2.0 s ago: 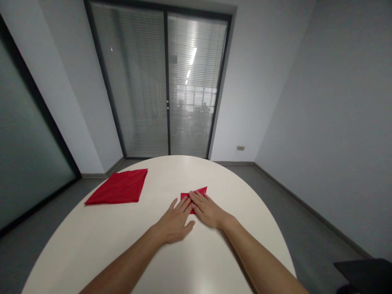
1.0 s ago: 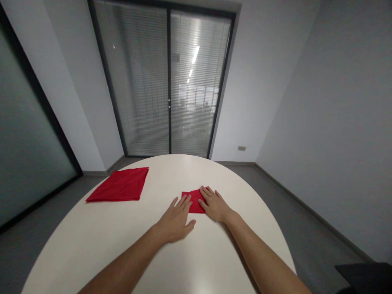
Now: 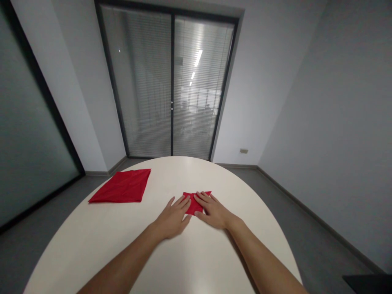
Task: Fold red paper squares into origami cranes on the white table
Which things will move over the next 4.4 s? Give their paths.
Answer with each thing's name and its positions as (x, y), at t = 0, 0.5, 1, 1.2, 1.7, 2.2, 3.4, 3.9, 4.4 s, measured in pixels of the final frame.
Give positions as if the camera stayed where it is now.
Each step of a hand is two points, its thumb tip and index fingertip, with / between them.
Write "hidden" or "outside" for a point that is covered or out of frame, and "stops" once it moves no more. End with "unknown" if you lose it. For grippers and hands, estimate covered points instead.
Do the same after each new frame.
folded red origami paper: (196, 203) (196, 201) (196, 200) (196, 200) (194, 201) (195, 202) (193, 192) (197, 196) (199, 207)
left hand: (190, 216)/(193, 202) (187, 211)/(193, 207) (188, 209)/(192, 207) (185, 208)/(190, 205) (186, 209)/(189, 204) (187, 210)/(191, 203) (181, 195)/(183, 197) (185, 196)/(186, 200) (190, 213)/(197, 203)
right hand: (195, 213)/(195, 195) (197, 211)/(199, 194) (197, 210)/(201, 192) (198, 216)/(199, 194) (201, 209)/(195, 200) (203, 199)/(200, 202) (208, 190)/(213, 175) (201, 192)/(200, 189) (200, 199)/(203, 193)

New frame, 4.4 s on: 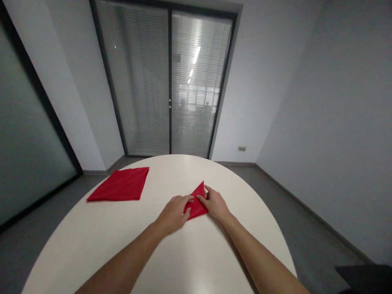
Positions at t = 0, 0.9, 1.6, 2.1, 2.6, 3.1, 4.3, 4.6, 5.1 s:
folded red origami paper: (197, 203) (193, 200) (191, 200) (191, 199) (191, 198) stops
left hand: (188, 209)/(195, 200) (190, 212)/(194, 205) (186, 209)/(188, 196) (188, 208)/(189, 196) (188, 208)/(191, 198) (188, 208)/(189, 196) (186, 206)/(188, 204) (184, 202)/(187, 203) (184, 205)/(191, 203)
right hand: (198, 196)/(201, 189) (195, 204)/(190, 198) (190, 210)/(192, 194) (193, 206)/(192, 193) (195, 205)/(193, 193) (195, 210)/(190, 197) (196, 201)/(195, 204) (197, 201)/(197, 203) (199, 198)/(195, 195)

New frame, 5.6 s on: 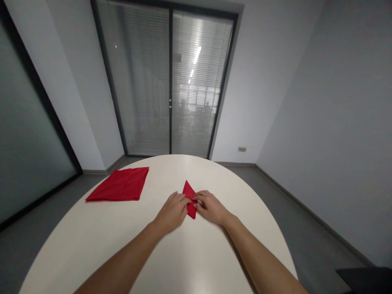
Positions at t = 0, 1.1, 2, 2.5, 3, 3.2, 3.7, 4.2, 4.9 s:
left hand: (185, 205)/(192, 204) (189, 216)/(195, 203) (190, 205)/(191, 204) (183, 203)/(188, 197) (182, 206)/(190, 206) (182, 208)/(190, 205) (186, 207)/(190, 200) (189, 213)/(191, 198) (190, 213)/(192, 202)
right hand: (195, 205)/(190, 200) (200, 209)/(192, 199) (197, 207)/(197, 210) (197, 207)/(191, 205) (194, 209)/(187, 208) (195, 210)/(188, 210) (197, 214)/(190, 214) (194, 215)/(190, 208) (195, 215)/(190, 200)

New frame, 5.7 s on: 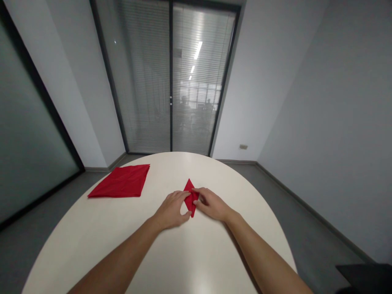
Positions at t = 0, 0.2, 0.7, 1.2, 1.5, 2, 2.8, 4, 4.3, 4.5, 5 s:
folded red origami paper: (190, 198) (190, 198) (191, 199) (191, 199) (191, 200) (192, 202) (194, 198) (195, 202) stops
left hand: (188, 212)/(193, 195) (190, 210)/(193, 194) (188, 207)/(190, 191) (183, 200)/(187, 192) (183, 199)/(187, 194) (183, 194)/(186, 194) (188, 199)/(190, 186) (184, 203)/(189, 184) (186, 203)/(192, 185) (186, 202)/(193, 186) (184, 202)/(192, 191)
right hand: (196, 203)/(191, 191) (197, 202)/(191, 193) (202, 205)/(194, 200) (202, 202)/(199, 200) (201, 198)/(200, 198) (200, 196)/(201, 197) (201, 193)/(200, 191) (202, 193)/(197, 183) (201, 191)/(197, 189) (201, 191)/(199, 191) (205, 193)/(200, 188)

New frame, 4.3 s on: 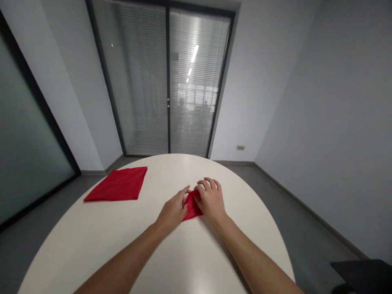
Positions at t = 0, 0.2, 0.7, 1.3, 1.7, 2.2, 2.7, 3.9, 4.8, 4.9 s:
folded red origami paper: (193, 205) (193, 206) (193, 204) (193, 202) (194, 197) (196, 194) (194, 194) (196, 195) (196, 198) (196, 199)
left hand: (184, 205)/(189, 186) (184, 204)/(190, 187) (182, 204)/(190, 193) (178, 203)/(187, 192) (189, 208)/(192, 201) (182, 203)/(189, 203) (180, 200)/(187, 199) (183, 201)/(187, 203) stops
right hand: (198, 193)/(194, 191) (199, 193)/(196, 193) (202, 194)/(197, 189) (203, 205)/(198, 185) (204, 195)/(200, 191) (208, 203)/(199, 200) (203, 200)/(195, 199) (206, 195)/(205, 194) (207, 191)/(206, 194) (207, 191)/(205, 188)

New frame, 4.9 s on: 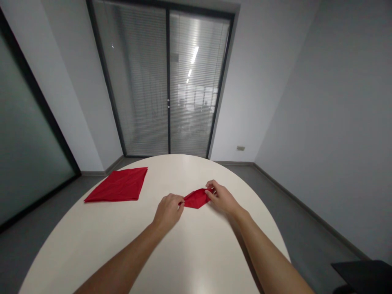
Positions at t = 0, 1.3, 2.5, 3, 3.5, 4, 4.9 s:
left hand: (181, 203)/(186, 203) (180, 202)/(182, 204) (183, 204)/(186, 203) (184, 202)/(185, 204) (183, 204)/(188, 202) (185, 206)/(190, 205) (188, 208)/(194, 205)
right hand: (207, 191)/(205, 188) (213, 194)/(208, 195) (212, 192)/(207, 191) (215, 201)/(207, 198) (215, 198)/(210, 198) (209, 193)/(207, 192) (191, 202)/(189, 191)

